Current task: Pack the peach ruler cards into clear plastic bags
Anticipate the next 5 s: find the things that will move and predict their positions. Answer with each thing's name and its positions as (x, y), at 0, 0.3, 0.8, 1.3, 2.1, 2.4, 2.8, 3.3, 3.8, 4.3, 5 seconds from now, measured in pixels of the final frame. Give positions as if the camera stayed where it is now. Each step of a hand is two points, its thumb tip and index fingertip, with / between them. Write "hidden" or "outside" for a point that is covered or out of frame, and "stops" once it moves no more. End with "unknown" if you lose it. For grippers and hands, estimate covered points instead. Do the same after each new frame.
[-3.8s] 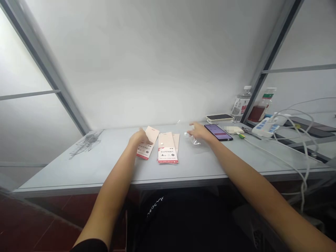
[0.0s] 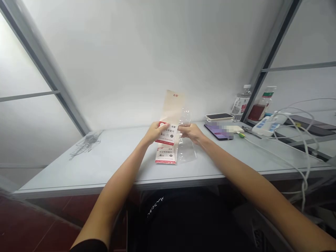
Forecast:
peach ruler card: (171, 118) (170, 118) (162, 114) (164, 115) (156, 114) (156, 114) (161, 115) (171, 123) (172, 129) (170, 134) (170, 137)
clear plastic bag: (186, 137) (187, 137) (181, 132) (182, 132) (179, 133) (179, 130) (179, 130) (182, 130) (183, 130) (182, 134) (181, 135)
left hand: (171, 124)/(169, 130) (170, 124)/(168, 130) (165, 119)/(162, 126) (166, 121)/(165, 126) (157, 116)/(157, 125) (157, 116)/(157, 125) (162, 119)/(161, 128) (171, 125)/(171, 124) (172, 127)/(170, 134) (170, 125)/(172, 127) (171, 128)/(172, 128)
right hand: (176, 128)/(178, 129) (176, 130)/(178, 129) (176, 129)/(177, 127) (175, 133)/(178, 122) (174, 130)/(177, 122) (175, 128)/(177, 123) (174, 128)/(177, 126) (177, 124)/(181, 124) (178, 125)/(181, 123) (175, 128)/(175, 129) (175, 126)/(175, 128)

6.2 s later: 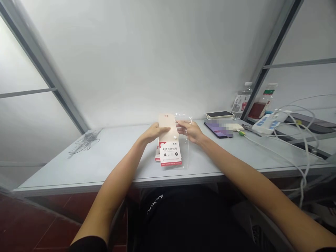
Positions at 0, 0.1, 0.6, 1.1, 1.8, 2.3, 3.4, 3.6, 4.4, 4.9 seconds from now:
peach ruler card: (169, 139) (168, 140) (168, 140) (170, 141) (171, 143) (169, 144) (169, 146) (171, 146) (168, 143) (175, 131)
clear plastic bag: (181, 141) (181, 141) (181, 141) (180, 143) (182, 143) (181, 144) (181, 146) (181, 146) (175, 143) (179, 132)
left hand: (171, 129)/(173, 127) (171, 129)/(173, 128) (170, 125)/(171, 124) (172, 128)/(173, 128) (174, 130)/(176, 127) (172, 130)/(174, 126) (171, 128)/(172, 129) (173, 129)/(174, 129) (168, 121)/(164, 124) (173, 126)/(171, 131)
right hand: (178, 122)/(177, 123) (178, 122)/(176, 123) (177, 122)/(176, 123) (177, 122)/(176, 123) (176, 124)/(176, 124) (176, 124)/(176, 124) (175, 125)/(176, 128) (175, 126)/(175, 128) (171, 130)/(170, 131) (178, 121)/(179, 124)

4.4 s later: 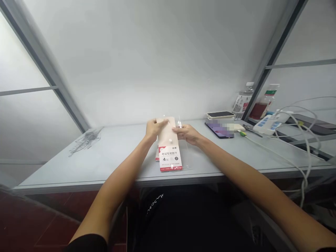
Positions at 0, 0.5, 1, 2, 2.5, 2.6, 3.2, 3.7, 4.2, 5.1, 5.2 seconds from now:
peach ruler card: (169, 143) (176, 131) (178, 131) (179, 130) (179, 129) (179, 129) (178, 129) (178, 130) (178, 130) (170, 133) (169, 137)
clear plastic bag: (175, 143) (180, 131) (179, 131) (179, 130) (179, 129) (179, 129) (178, 129) (178, 130) (178, 130) (170, 133) (169, 137)
left hand: (169, 120)/(165, 123) (174, 125)/(172, 131) (171, 124)/(163, 132) (174, 126)/(172, 135) (177, 125)/(177, 129) (177, 125)/(176, 129) (176, 125)/(174, 132) (173, 122)/(175, 130) (175, 124)/(172, 133) (168, 130)/(162, 137) (166, 134)/(160, 140)
right hand: (172, 129)/(171, 131) (179, 121)/(180, 123) (176, 124)/(176, 123) (174, 128)/(175, 126) (175, 124)/(174, 125) (175, 124)/(174, 124) (177, 121)/(174, 124) (177, 120)/(174, 124) (177, 121)/(175, 127) (173, 129)/(174, 131) (171, 134)/(173, 134)

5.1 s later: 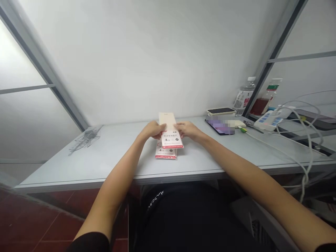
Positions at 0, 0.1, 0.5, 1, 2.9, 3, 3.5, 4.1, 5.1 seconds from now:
peach ruler card: (170, 130) (169, 134) (169, 139) (168, 141) (178, 127) (178, 127) (178, 124) (179, 122) (144, 136)
clear plastic bag: (170, 130) (169, 134) (169, 139) (168, 141) (177, 128) (177, 128) (177, 123) (178, 121) (197, 135)
left hand: (168, 127)/(162, 135) (166, 131)/(160, 137) (167, 132)/(159, 135) (170, 133)/(163, 134) (171, 128)/(170, 134) (171, 127)/(170, 133) (167, 121)/(166, 114) (172, 118)/(170, 123) (139, 138)/(138, 137)
right hand: (173, 126)/(174, 128) (172, 131)/(173, 131) (173, 133)/(177, 136) (172, 132)/(177, 138) (174, 129)/(175, 131) (174, 128)/(174, 130) (174, 124)/(173, 123) (176, 121)/(174, 123) (191, 131)/(199, 130)

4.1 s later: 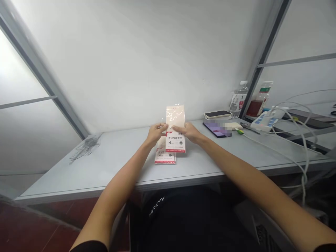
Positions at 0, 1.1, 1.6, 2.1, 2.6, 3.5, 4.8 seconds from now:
peach ruler card in clear bag: (163, 154) (163, 154) (166, 147) (168, 147) (167, 141) (173, 135) (173, 132)
peach ruler card: (175, 129) (143, 142) (140, 143) stops
clear plastic bag: (175, 127) (195, 139) (195, 141) hidden hidden hidden hidden
left hand: (169, 125)/(168, 129) (139, 144)/(138, 144) (169, 140)/(162, 140) unknown
right hand: (173, 127)/(172, 129) (189, 136)/(197, 134) (182, 128)/(184, 125) (174, 134)/(175, 137) (172, 130)/(175, 133) (172, 136)/(173, 138) (171, 131)/(171, 131)

